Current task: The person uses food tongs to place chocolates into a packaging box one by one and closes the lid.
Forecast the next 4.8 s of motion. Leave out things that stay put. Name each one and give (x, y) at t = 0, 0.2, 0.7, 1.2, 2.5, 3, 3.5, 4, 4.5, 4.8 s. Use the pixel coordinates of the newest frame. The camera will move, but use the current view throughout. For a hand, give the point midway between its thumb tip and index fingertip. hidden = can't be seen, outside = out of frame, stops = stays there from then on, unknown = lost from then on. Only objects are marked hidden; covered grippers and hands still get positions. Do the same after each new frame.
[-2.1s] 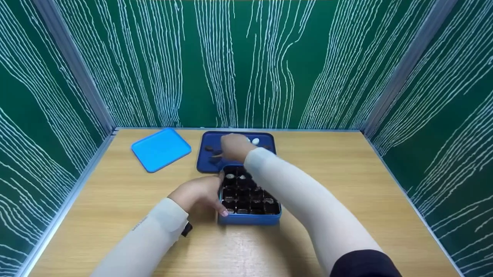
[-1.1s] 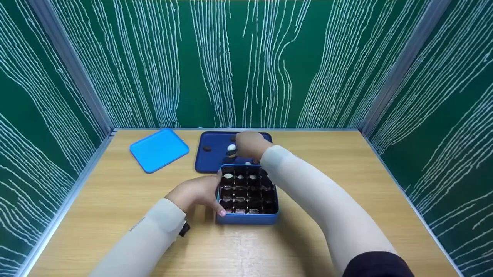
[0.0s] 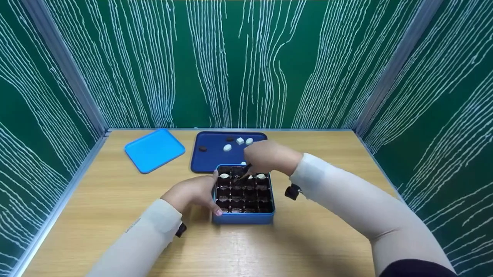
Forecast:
metal food tongs: (243, 175) (242, 174) (237, 182) (238, 159) (209, 148) (216, 150) (228, 152) (230, 152) (234, 149) (233, 164)
round brown chocolate: (203, 149) (203, 149) (203, 149) (203, 149) (202, 148) (208, 152) (224, 156) (225, 156) (226, 153) (223, 171)
right hand: (263, 171) (259, 171) (253, 170) (254, 160) (227, 146) (235, 148) (244, 149) (247, 151) (257, 147) (257, 159)

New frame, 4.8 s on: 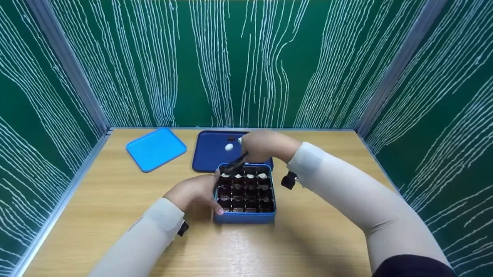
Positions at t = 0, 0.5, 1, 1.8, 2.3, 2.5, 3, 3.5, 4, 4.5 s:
metal food tongs: (236, 163) (229, 172) (226, 179) (263, 141) (259, 140) (257, 140) (258, 147) stops
round brown chocolate: (226, 170) (224, 179) (225, 185) stops
oval white chocolate: (251, 140) (251, 140) (251, 140) (251, 140) (251, 140) (251, 139) (249, 151) stops
right hand: (260, 159) (246, 167) (245, 169) (281, 142) (274, 142) stops

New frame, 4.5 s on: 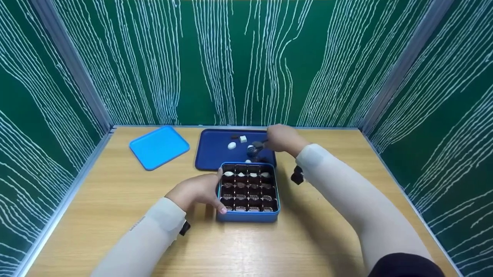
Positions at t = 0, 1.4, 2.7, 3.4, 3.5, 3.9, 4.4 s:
metal food tongs: (259, 147) (269, 193) (249, 137) (254, 146) (253, 146) (254, 147) (260, 157)
oval white chocolate: (251, 148) (268, 198) stops
square white chocolate: (243, 138) (243, 138) (244, 139) (249, 149) (249, 150) (249, 150) (251, 161)
right hand: (277, 144) (283, 182) (264, 138) (269, 141) (268, 141) (267, 143) (278, 157)

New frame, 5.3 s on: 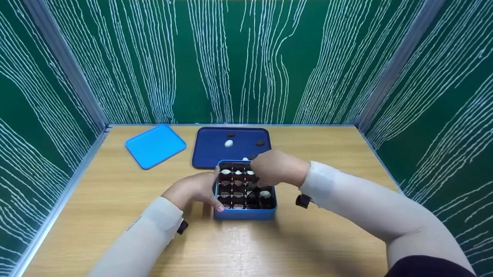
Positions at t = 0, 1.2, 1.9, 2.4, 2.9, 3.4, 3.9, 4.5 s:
metal food tongs: (255, 188) (235, 140) (236, 141) (237, 144) (231, 141) (247, 147) (249, 147) (251, 163)
oval white chocolate: (229, 143) (229, 143) (226, 144) (224, 143) (223, 143) (241, 151) (242, 149) (240, 170)
right hand: (272, 181) (251, 140) (253, 142) (253, 143) (249, 142) (264, 143) (268, 143) (272, 164)

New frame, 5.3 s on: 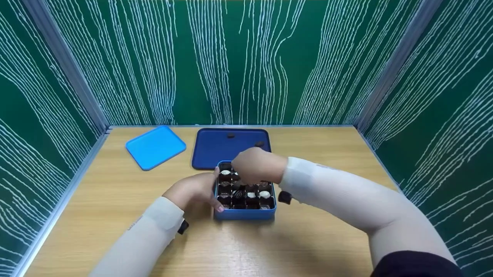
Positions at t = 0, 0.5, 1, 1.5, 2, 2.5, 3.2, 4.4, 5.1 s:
metal food tongs: (240, 189) (243, 181) (255, 147) (252, 153) (254, 143) (252, 147) (246, 154) (225, 189) (250, 153)
small white chocolate: (245, 159) (245, 159) (245, 159) (245, 157) (245, 152) (245, 152) (235, 159) (224, 195) (225, 195)
right hand: (255, 180) (258, 176) (271, 144) (271, 148) (270, 142) (269, 145) (266, 157) (240, 180) (266, 154)

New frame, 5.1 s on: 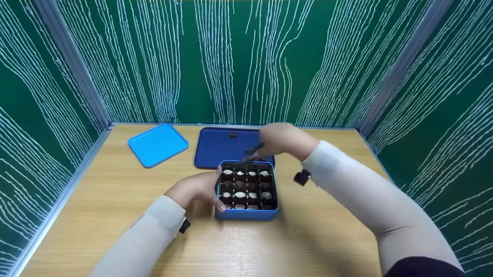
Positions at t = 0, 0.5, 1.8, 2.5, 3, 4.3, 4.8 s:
metal food tongs: (253, 153) (272, 138) (271, 145) (272, 156) (277, 195) (273, 196) (260, 146)
oval dark chocolate: (263, 144) (263, 144) (264, 146) (263, 161) (268, 203) (267, 207) (267, 207)
right hand: (269, 155) (290, 139) (288, 146) (296, 158) (298, 190) (285, 192) (279, 149)

